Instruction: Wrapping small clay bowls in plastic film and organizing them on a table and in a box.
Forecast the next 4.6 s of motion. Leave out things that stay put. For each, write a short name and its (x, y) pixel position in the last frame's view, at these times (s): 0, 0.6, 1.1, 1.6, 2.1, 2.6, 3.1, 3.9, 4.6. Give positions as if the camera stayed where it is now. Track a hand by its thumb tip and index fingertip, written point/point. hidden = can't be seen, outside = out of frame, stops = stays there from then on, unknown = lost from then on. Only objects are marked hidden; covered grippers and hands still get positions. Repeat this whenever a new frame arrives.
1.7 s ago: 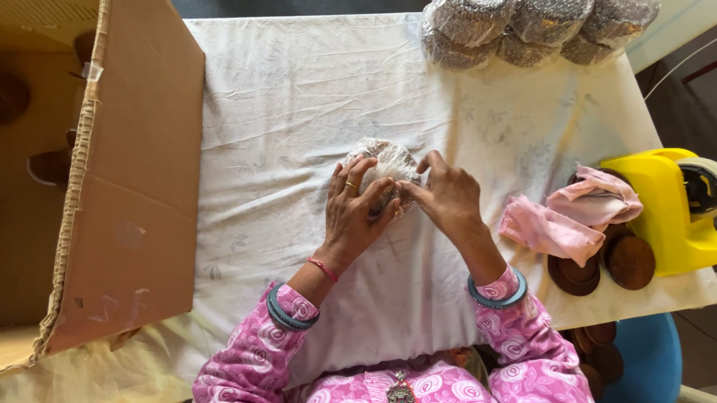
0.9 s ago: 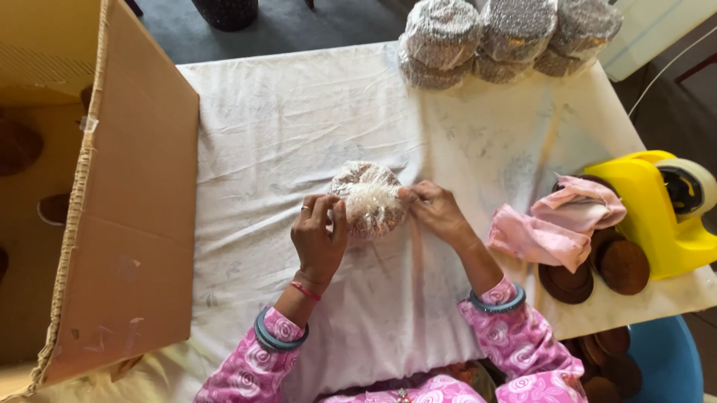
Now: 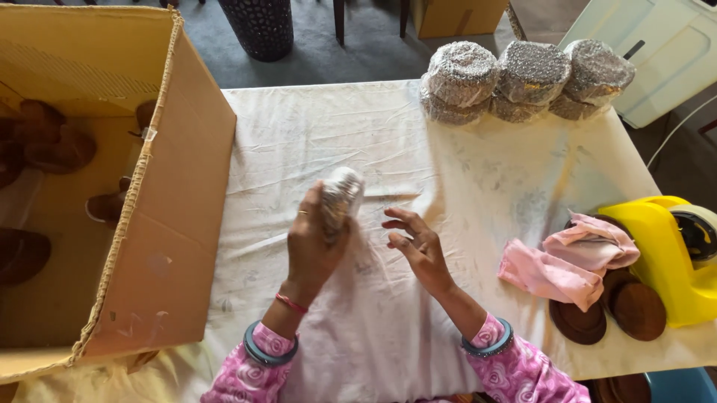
bubble-wrapped bowl: (341, 201) (361, 211) (374, 218) (376, 216) (374, 216) (378, 140) (392, 101) (396, 100) (402, 99)
left hand: (352, 220)/(320, 182) (325, 208)/(330, 195) (344, 217)/(349, 219) (346, 219)/(348, 217) (344, 217)/(348, 218) (353, 141)/(350, 147) (373, 99)/(370, 110) (377, 100)/(372, 119) (421, 115)/(385, 75)
right hand: (392, 237)/(387, 210) (391, 229)/(382, 221) (407, 218)/(399, 209) (408, 218)/(403, 208) (409, 218)/(401, 207) (417, 213)/(412, 210) (414, 216)/(413, 215) (411, 224)/(410, 221) (406, 228)/(408, 225)

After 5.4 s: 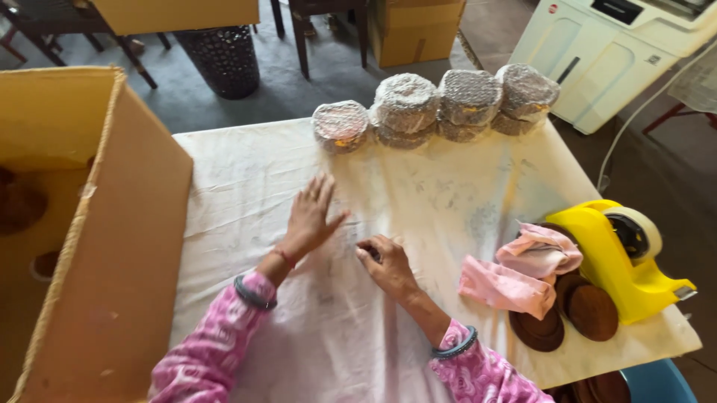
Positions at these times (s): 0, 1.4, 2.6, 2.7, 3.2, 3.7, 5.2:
pink cloth: (519, 270) (435, 247) (293, 246) (240, 350) (227, 285) (238, 268) (227, 278)
left hand: (347, 214)/(330, 178) (363, 353)/(370, 305) outside outside outside outside outside
right hand: (358, 251)/(359, 245) (434, 240)/(434, 216) (304, 241)/(292, 228) (267, 314)/(244, 306) (246, 291)/(217, 274) (259, 275)/(236, 258) (244, 284)/(224, 265)

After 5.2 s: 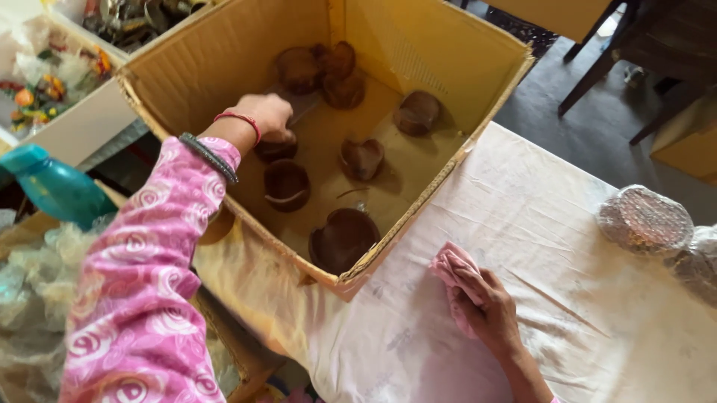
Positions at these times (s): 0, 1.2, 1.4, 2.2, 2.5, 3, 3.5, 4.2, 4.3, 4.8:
pink cloth: (456, 280) (455, 275) (456, 277) (612, 338) (549, 338) (579, 400) (587, 357) (595, 387) (589, 383) (622, 377)
small brown bowl: (299, 69) (350, 57) (366, 53) (527, 336) (545, 350) (583, 349) (577, 341) (593, 345) (597, 342) (586, 348)
right hand: (460, 294)/(459, 267) (456, 290)/(453, 264) (456, 293)/(453, 265) (594, 351)/(617, 342) (516, 372)/(538, 340) (586, 360)/(581, 368) (586, 373)/(600, 344) (606, 375)/(598, 367) (612, 380)/(603, 359) (629, 371)/(614, 359)

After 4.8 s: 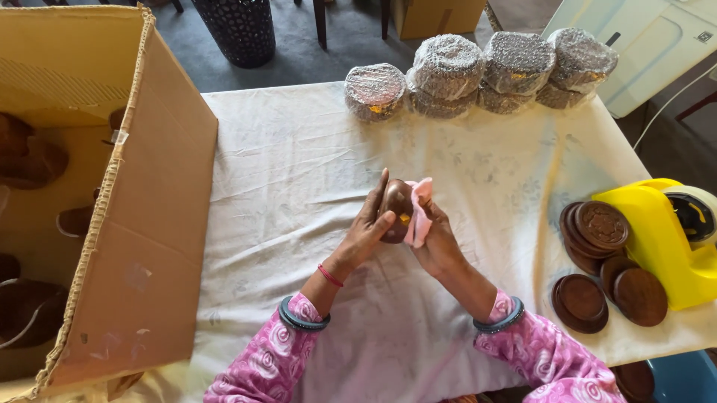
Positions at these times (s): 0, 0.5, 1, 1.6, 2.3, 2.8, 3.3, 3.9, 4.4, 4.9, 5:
pink cloth: (418, 212) (416, 213) (415, 220) (398, 233) (400, 234) (405, 194) (415, 183) (419, 187) (426, 180) stops
left hand: (389, 210)/(384, 172) (387, 207)/(383, 171) (388, 205)/(383, 171) (378, 200)/(387, 173) (388, 205)/(400, 183) (398, 228)/(394, 184) (397, 246)/(400, 181) (398, 237)/(395, 186) (399, 240)/(400, 191) (410, 236)/(399, 186) (409, 235)/(398, 185)
right hand: (417, 204)/(408, 203) (409, 213)/(408, 219) (411, 217)/(401, 200) (400, 231)/(395, 214) (400, 236)/(388, 212) (417, 221)/(402, 193) (415, 224)/(410, 184) (422, 205)/(414, 183) (427, 203)/(418, 175) (418, 197)/(417, 175) (420, 197)/(422, 174)

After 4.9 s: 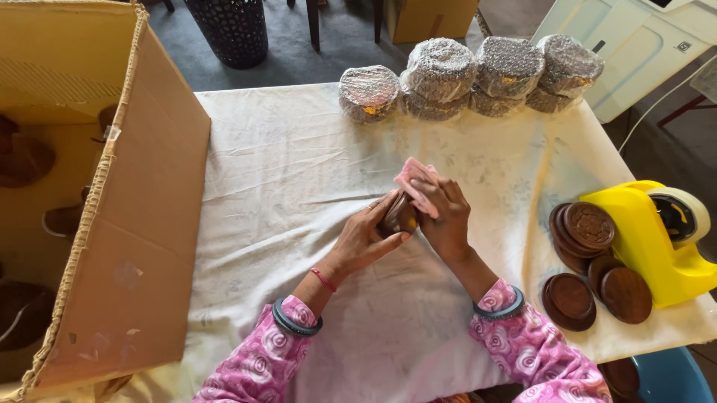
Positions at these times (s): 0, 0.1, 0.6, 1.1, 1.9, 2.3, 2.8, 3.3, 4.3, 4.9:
pink cloth: (417, 181) (421, 179) (410, 187) (412, 184) (407, 179) (420, 180) (393, 203) (399, 200) (412, 196) (386, 228)
small brown bowl: (400, 216) (402, 211) (393, 217) (398, 218) (392, 219) (397, 211) (375, 218) (385, 215) (394, 240) (389, 209)
left hand: (406, 238)/(395, 189) (405, 236)/(394, 187) (391, 234)/(397, 198) (386, 231)/(391, 192) (383, 227)/(388, 196) (394, 238)/(403, 193) (360, 191)/(391, 191) (386, 217)/(379, 177) (397, 222)/(403, 199) (367, 202)/(388, 187)
right hand: (414, 199)/(413, 178) (416, 199)/(418, 176) (412, 210)/(402, 184) (415, 210)/(409, 181) (411, 201)/(401, 184) (421, 202)/(416, 183) (395, 223)/(391, 191) (386, 238)/(384, 202) (408, 210)/(410, 186) (397, 231)/(381, 206)

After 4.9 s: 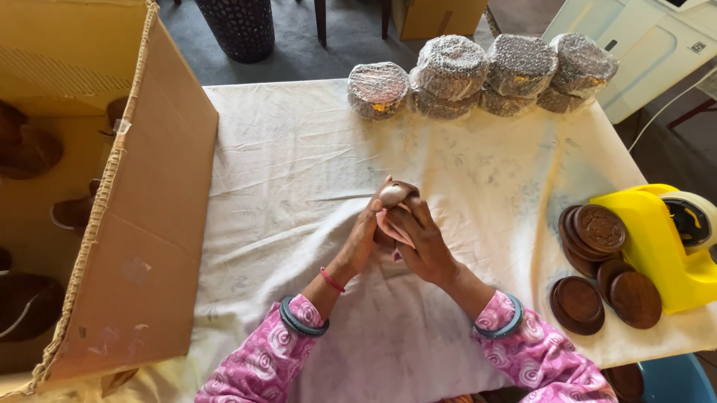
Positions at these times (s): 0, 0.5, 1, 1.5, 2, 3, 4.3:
pink cloth: (392, 227) (400, 241) (440, 202) (440, 186) (444, 201) (392, 208) (414, 200)
small brown bowl: (394, 208) (396, 208) (381, 199) (412, 199) (395, 194) (389, 200) (399, 226)
left hand: (373, 201)/(394, 186) (392, 216)/(384, 173) (350, 187)/(382, 172) (371, 192)/(376, 199) (387, 201)/(401, 195) (392, 238)/(401, 200) (407, 239)/(416, 209)
right hand: (403, 231)/(387, 205) (396, 232)/(388, 224) (447, 202)/(435, 195) (431, 204)/(434, 182) (436, 206)/(433, 192) (392, 237)/(377, 213) (412, 215)/(404, 196)

